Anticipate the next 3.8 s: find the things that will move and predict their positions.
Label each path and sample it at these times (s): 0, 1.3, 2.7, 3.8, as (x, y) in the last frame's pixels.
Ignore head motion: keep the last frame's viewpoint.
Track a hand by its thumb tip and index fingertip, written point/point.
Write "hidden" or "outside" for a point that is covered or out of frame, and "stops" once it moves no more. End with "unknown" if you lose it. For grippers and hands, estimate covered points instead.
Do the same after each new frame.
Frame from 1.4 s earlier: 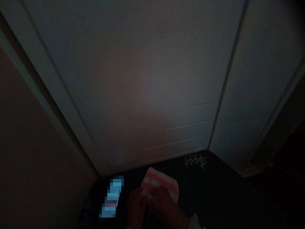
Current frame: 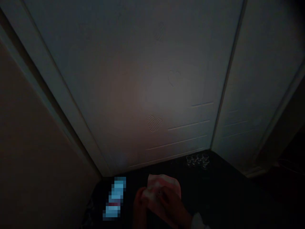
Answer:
left hand: (147, 197)/(146, 187) (156, 196)/(156, 192) (150, 195)/(151, 193) (150, 195)/(150, 191)

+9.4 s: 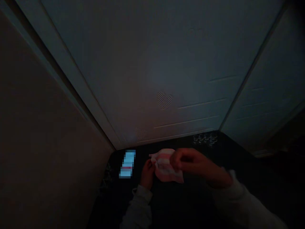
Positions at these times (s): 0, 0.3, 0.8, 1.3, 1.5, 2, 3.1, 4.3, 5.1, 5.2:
right hand: (173, 161)/(174, 164) (160, 163)/(158, 163) (162, 168)/(159, 164) stops

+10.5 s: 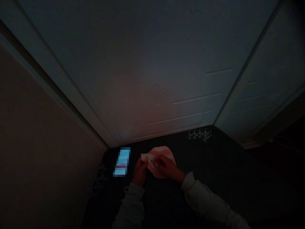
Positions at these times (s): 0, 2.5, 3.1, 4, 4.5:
pink and white striped cloth: (159, 158) (155, 183) (156, 185) (154, 182) (155, 182)

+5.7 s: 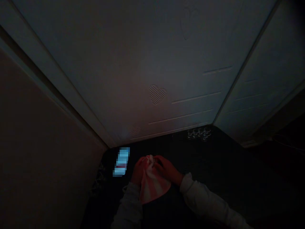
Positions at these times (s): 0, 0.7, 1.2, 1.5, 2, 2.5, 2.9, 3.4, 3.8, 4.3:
right hand: (156, 164)/(153, 160) (155, 164)/(154, 163) (155, 163)/(155, 163) (155, 165)/(153, 158) (154, 163)/(156, 166) (155, 165)/(154, 162) (154, 164)/(155, 166) (154, 166)/(154, 163) (154, 165)/(156, 167) (155, 167)/(155, 163)

